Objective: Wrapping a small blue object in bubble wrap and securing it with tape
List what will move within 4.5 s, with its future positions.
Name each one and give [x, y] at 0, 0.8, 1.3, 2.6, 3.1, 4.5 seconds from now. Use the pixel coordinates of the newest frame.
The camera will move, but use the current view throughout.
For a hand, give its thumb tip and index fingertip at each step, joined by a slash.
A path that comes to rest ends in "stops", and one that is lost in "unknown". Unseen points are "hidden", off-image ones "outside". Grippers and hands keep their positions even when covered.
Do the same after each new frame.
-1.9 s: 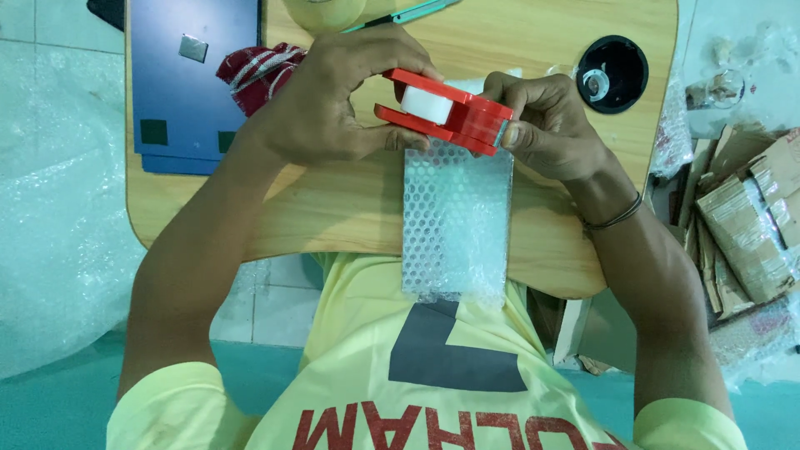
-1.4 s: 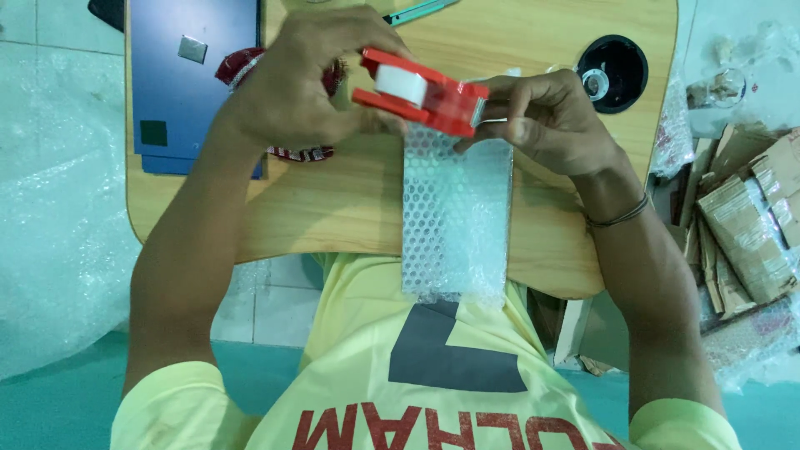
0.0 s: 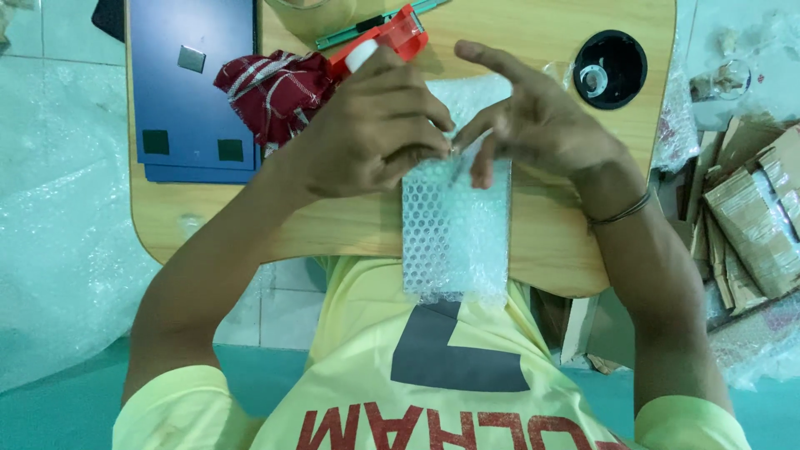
piece of clear tape: [455, 160] [492, 91] hidden hidden hidden hidden
left hand: [454, 150]/[445, 151] [488, 56]/[468, 68] [457, 106]/[481, 91] [467, 107]/[476, 105] [462, 107]/[463, 124] [441, 62]/[444, 65]
right hand: [500, 136]/[457, 50] [493, 101]/[499, 87] [495, 108]/[497, 93] [490, 105]/[498, 96] [487, 104]/[497, 94] [480, 105]/[485, 88]

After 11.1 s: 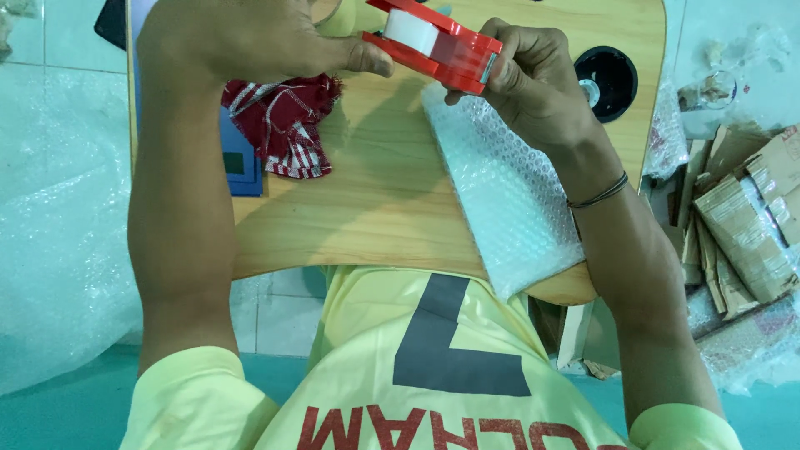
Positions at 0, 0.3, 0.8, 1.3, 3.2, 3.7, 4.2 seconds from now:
red tape dispenser: [435, 45] [437, 46] [427, 40] hidden [408, 83] stops
left hand: [332, 67]/[296, 43] [318, 90]/[288, 65] [311, 108]/[288, 81] unknown
right hand: [494, 73]/[487, 82] [497, 73]/[485, 81] [501, 72]/[500, 83] [522, 39]/[510, 36] [448, 111]/[460, 60] [457, 111]/[456, 75] [463, 108]/[472, 93]

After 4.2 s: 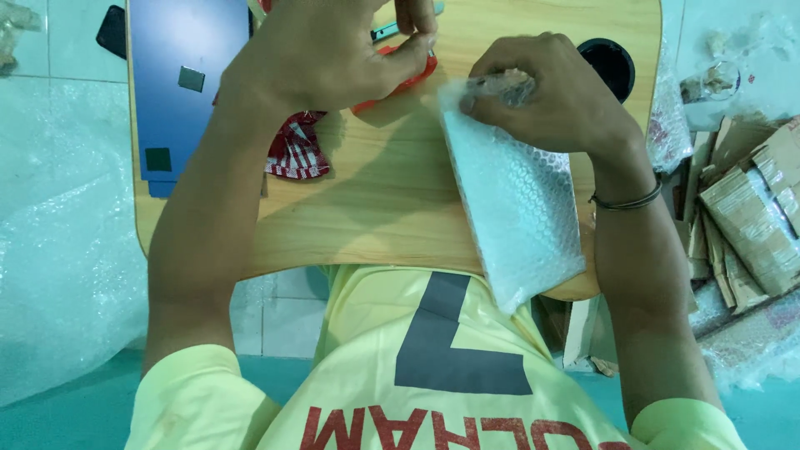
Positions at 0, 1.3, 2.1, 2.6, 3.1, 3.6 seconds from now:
bubble-wrapped light blue package: [514, 190] [513, 195] [513, 195] [520, 197] [525, 197] [532, 201]
right hand: [463, 104]/[472, 89] [455, 109]/[465, 93] [455, 108]/[464, 85] [470, 109]/[465, 98] [494, 92]/[465, 88] [508, 100]/[460, 90]

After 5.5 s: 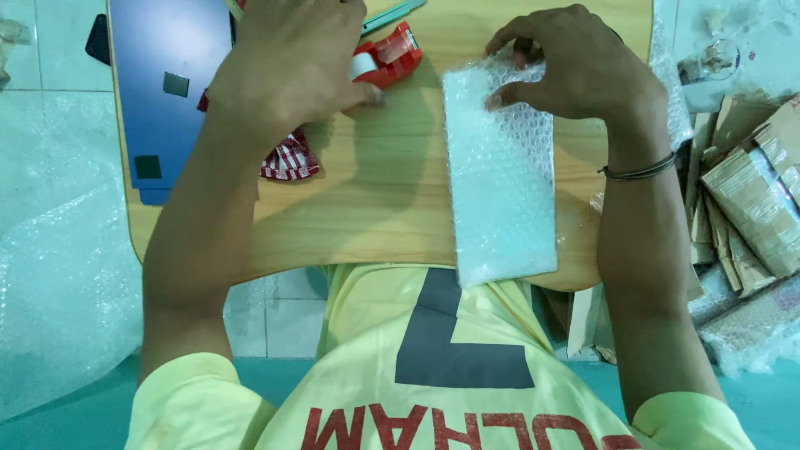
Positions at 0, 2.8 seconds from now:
red tape dispenser: [382, 60] [402, 24]
left hand: [381, 94]/[342, 28] [377, 50]/outside
right hand: [488, 110]/[492, 53] [482, 41]/[478, 63]

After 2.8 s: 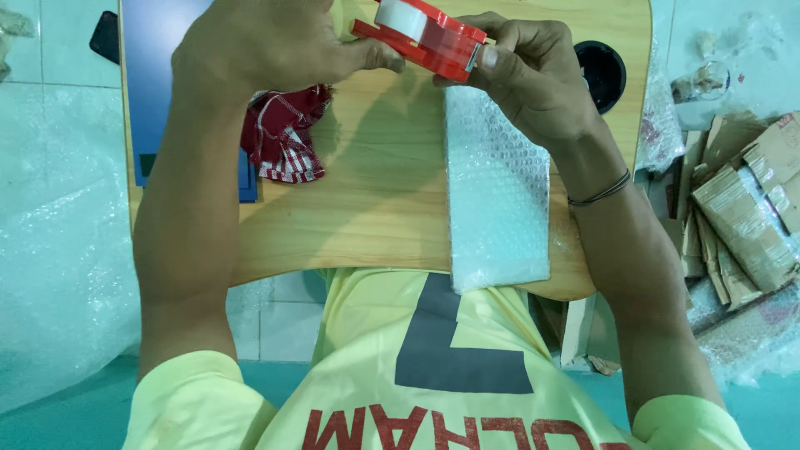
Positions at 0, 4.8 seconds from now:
red tape dispenser: [422, 35] [403, 110]
right hand: [489, 55]/[484, 75] [520, 88]/[536, 78]

